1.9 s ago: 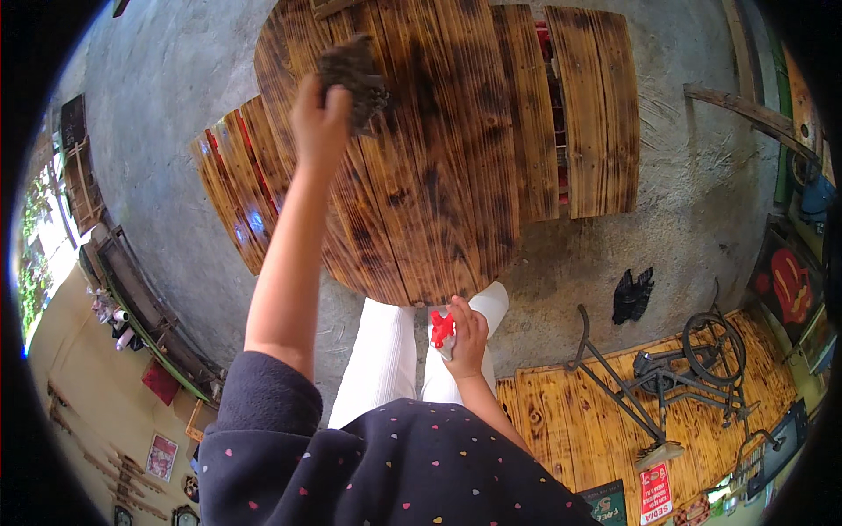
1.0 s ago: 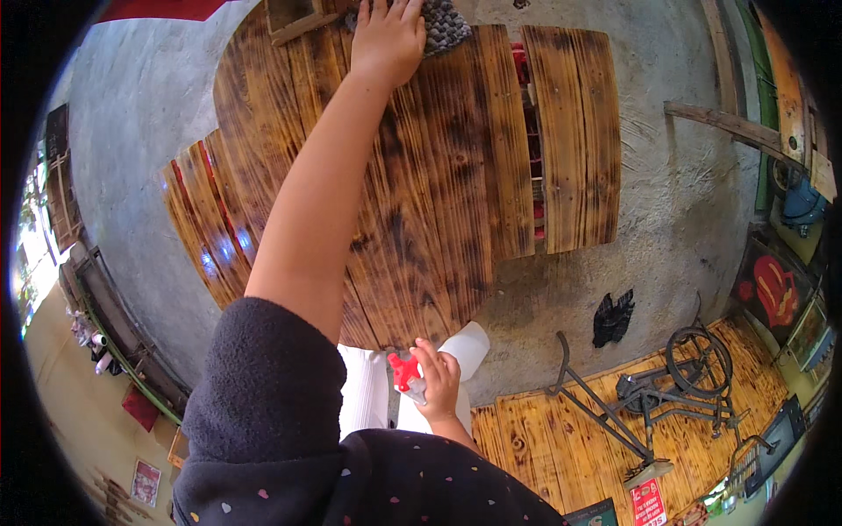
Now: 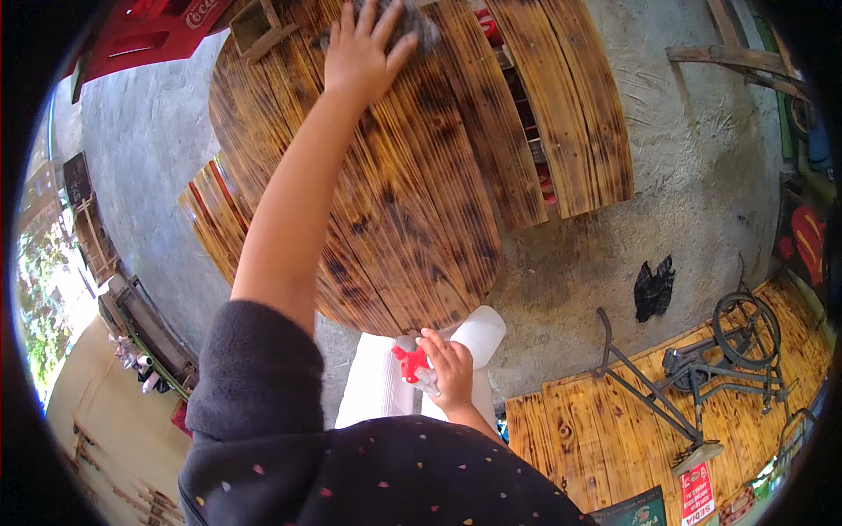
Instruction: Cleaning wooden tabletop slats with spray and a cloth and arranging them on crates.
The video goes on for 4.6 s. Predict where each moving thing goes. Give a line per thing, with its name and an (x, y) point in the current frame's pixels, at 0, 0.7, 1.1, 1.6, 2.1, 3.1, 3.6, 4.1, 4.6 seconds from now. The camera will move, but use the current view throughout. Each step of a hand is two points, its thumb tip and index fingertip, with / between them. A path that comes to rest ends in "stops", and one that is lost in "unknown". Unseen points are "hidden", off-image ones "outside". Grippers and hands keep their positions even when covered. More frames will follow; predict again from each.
dark grey knobbly cloth: (388, 26) (455, 170) (457, 210) (338, 266) (340, 263) (339, 164) (376, 203) (381, 268) (345, 298)
white spray bottle with red trigger: (455, 347) (466, 359) (463, 364) (459, 363) (415, 336) (471, 386) (465, 393) stops
left hand: (421, 58)/(408, 17) (480, 209)/(483, 167) (477, 251)/(491, 213) (361, 289)/(357, 254) (369, 278)/(351, 245) (380, 185)/(359, 151) (419, 235)/(406, 197) (408, 291)/(410, 259) (368, 319)/(369, 288)
right hand: (412, 370)/(422, 339) (437, 368)/(457, 346) (442, 371)/(456, 354) (450, 365)/(459, 347) (400, 336)/(413, 321) (453, 394)/(465, 371) (421, 404)/(429, 382) stops

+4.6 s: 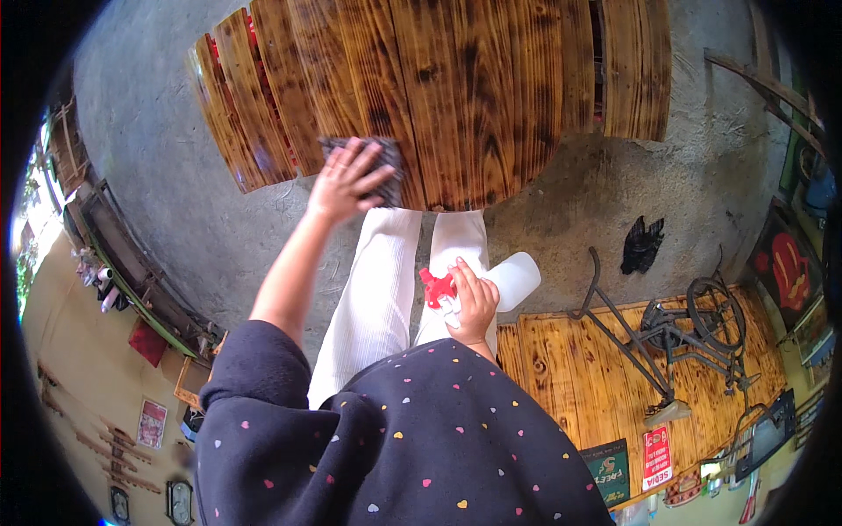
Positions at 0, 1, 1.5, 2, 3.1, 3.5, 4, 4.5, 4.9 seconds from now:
dark grey knobbly cloth: (364, 171) (467, 72) outside outside (329, 27) outside (334, 9) outside outside
white spray bottle with red trigger: (489, 287) (500, 265) (510, 252) (508, 248) (524, 206) (427, 44) (378, 46) stops
left hand: (384, 199)/(395, 162) (473, 98)/(502, 66) outside outside (362, 39)/(340, 11) outside (377, 16)/outside (394, 6)/outside outside
right hand: (445, 293)/(452, 268) (446, 274)/(454, 250) (456, 263)/(463, 238) (455, 261)/(464, 234) (526, 212)/(541, 185) (415, 80)/(467, 26) outside outside outside

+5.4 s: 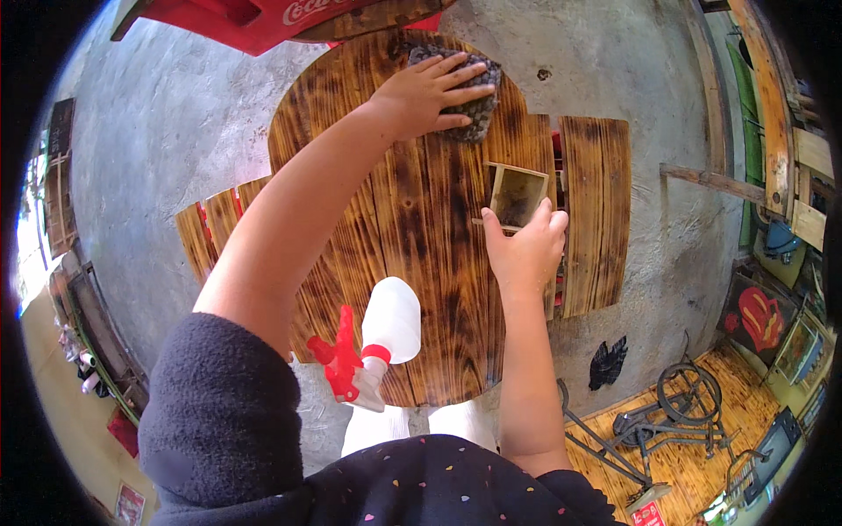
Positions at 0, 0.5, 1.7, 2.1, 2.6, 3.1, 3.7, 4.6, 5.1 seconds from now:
dark grey knobbly cloth: (455, 92) (372, 60) (339, 135) (327, 284) (360, 347) (354, 276) (464, 311) (373, 333) (374, 336)
white spray bottle with red trigger: (382, 337) (382, 337) (382, 337) (382, 337) (382, 337) (446, 364) (499, 404) (491, 420) (505, 438)
small open wooden box: (516, 197) (516, 196) (523, 189) (519, 183) (426, 218) (426, 218) (426, 218) (409, 258) (403, 272)
left hand: (466, 111)/(487, 76) (399, 76)/(389, 36) (373, 143)/(368, 104) (360, 295)/(344, 261) (391, 354)/(378, 326) (388, 286)/(380, 249) (483, 332)/(496, 302) (411, 273)/(404, 214) (409, 347)/(370, 306)
right hand: (491, 214)/(549, 202) (490, 213)/(548, 201) (497, 205)/(554, 199) (489, 206)/(548, 196) (419, 336)/(427, 253) (429, 362)/(436, 319) (495, 399)/(501, 387) (480, 416)/(497, 390) (500, 433)/(520, 410)

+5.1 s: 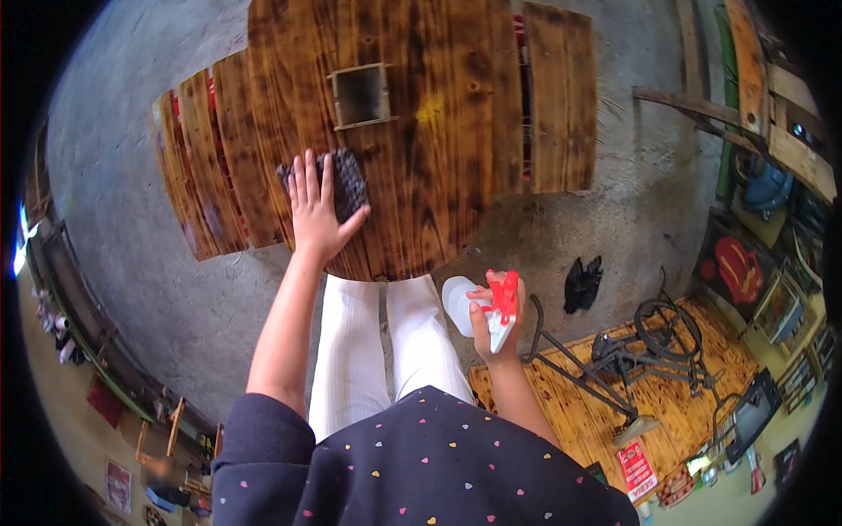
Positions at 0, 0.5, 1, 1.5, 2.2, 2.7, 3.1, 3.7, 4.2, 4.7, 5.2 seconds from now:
dark grey knobbly cloth: (329, 185) (343, 223) (403, 209) (402, 210) (458, 187) (567, 151) (563, 170) (563, 161) (567, 75) (539, 88) (540, 120)
white spray bottle with red trigger: (476, 309) (546, 252) (598, 225) (603, 237) (606, 246) (582, 247) (554, 238) (559, 232) (554, 224) (562, 220) (570, 220)
left hand: (366, 205)/(327, 152) (374, 254)/(348, 196) (429, 226)/(390, 192) (429, 229)/(390, 191) (473, 201)/(460, 166) (567, 174)/(572, 146) (563, 191)/(585, 176) (563, 187)/(582, 171) (576, 99)/(580, 74) (554, 102)/(547, 72) (538, 140)/(553, 117)
right hand: (470, 304)/(492, 272) (550, 218)/(561, 203) (593, 181)/(591, 186) (579, 227)/(578, 216) (597, 243)/(600, 242) (571, 240)/(583, 229) (549, 232)/(567, 222) (551, 231)/(570, 219) (548, 224)/(562, 211) (556, 217)/(570, 205) (566, 222)/(585, 209)

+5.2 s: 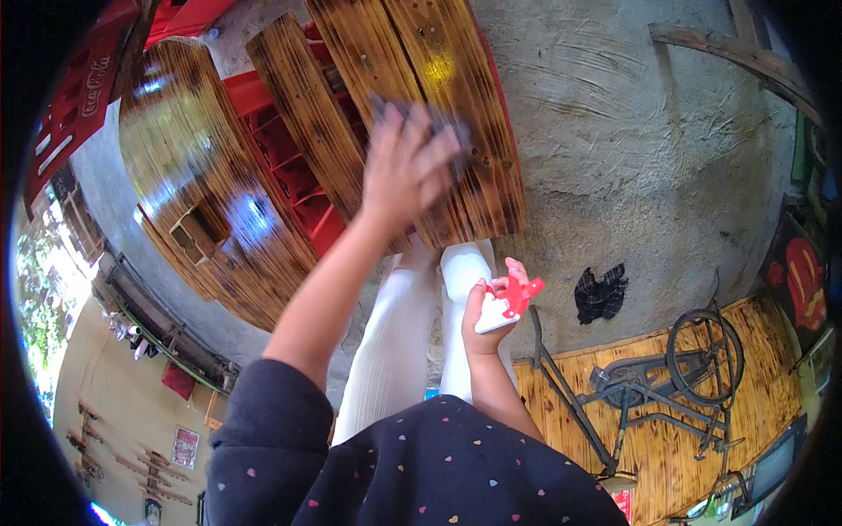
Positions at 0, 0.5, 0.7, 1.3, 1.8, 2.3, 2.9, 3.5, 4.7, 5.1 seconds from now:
dark grey knobbly cloth: (424, 142) (310, 59) (355, 149) (354, 174) (343, 138) (351, 152) hidden hidden (431, 237) (464, 282)
white spray bottle with red trigger: (480, 283) (484, 282) (489, 279) (486, 278) (479, 280) (477, 282) (481, 278) (486, 285) (485, 284) (521, 292)
left hand: (436, 168)/(444, 132) (348, 68)/(321, 38) (375, 134)/(339, 106) (372, 170)/(336, 144) (377, 148)/(327, 128) (386, 168)/(348, 145) (451, 62)/(438, 20) (417, 48)/(425, 9) (432, 272)/(454, 248) (445, 313)/(441, 294)
right hand: (478, 283)/(508, 265) (481, 280)/(508, 259) (483, 275)/(513, 255) (480, 269)/(509, 248) (468, 273)/(498, 251) (465, 278)/(494, 257) (477, 280)/(509, 259) (486, 283)/(519, 265) (479, 280)/(510, 260) (512, 305)/(535, 284)

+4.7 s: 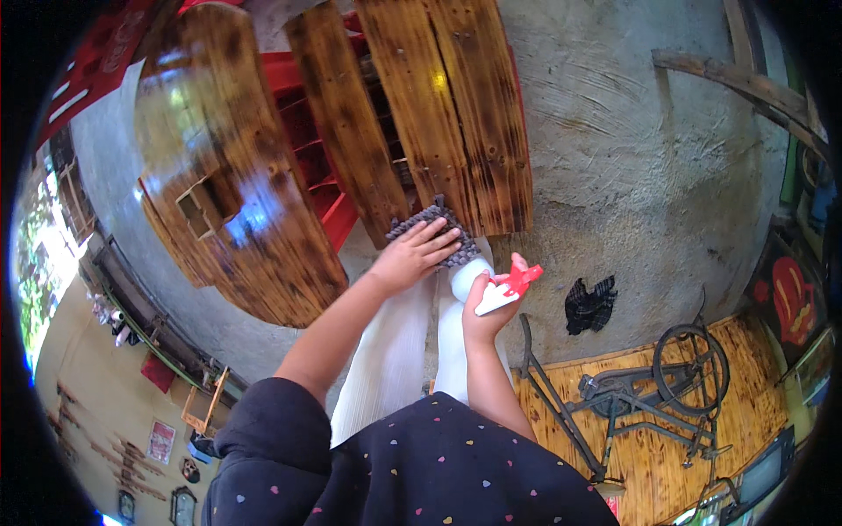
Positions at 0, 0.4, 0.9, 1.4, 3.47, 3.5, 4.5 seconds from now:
dark grey knobbly cloth: (434, 237) (453, 295) (331, 302) (349, 372) (237, 298) stops
white spray bottle with red trigger: (484, 284) (508, 311) (506, 358) (479, 418) (214, 327) stops
oval wooden tabletop: (234, 171) (234, 171) (234, 171) (234, 171) (247, 192) (247, 192) (262, 189)
left hand: (435, 269)/(459, 246) (448, 307)/(444, 290) (354, 314)/(345, 294) (360, 373)/(355, 372) (209, 238)/(230, 220) (207, 237)/(229, 218) (220, 230)/(234, 222)
right hand: (484, 276)/(514, 258) (515, 301)/(540, 279) (521, 339)/(538, 312) (496, 378)/(497, 358) (355, 181)/(361, 180) (355, 181)/(362, 179) (380, 191)/(397, 181)

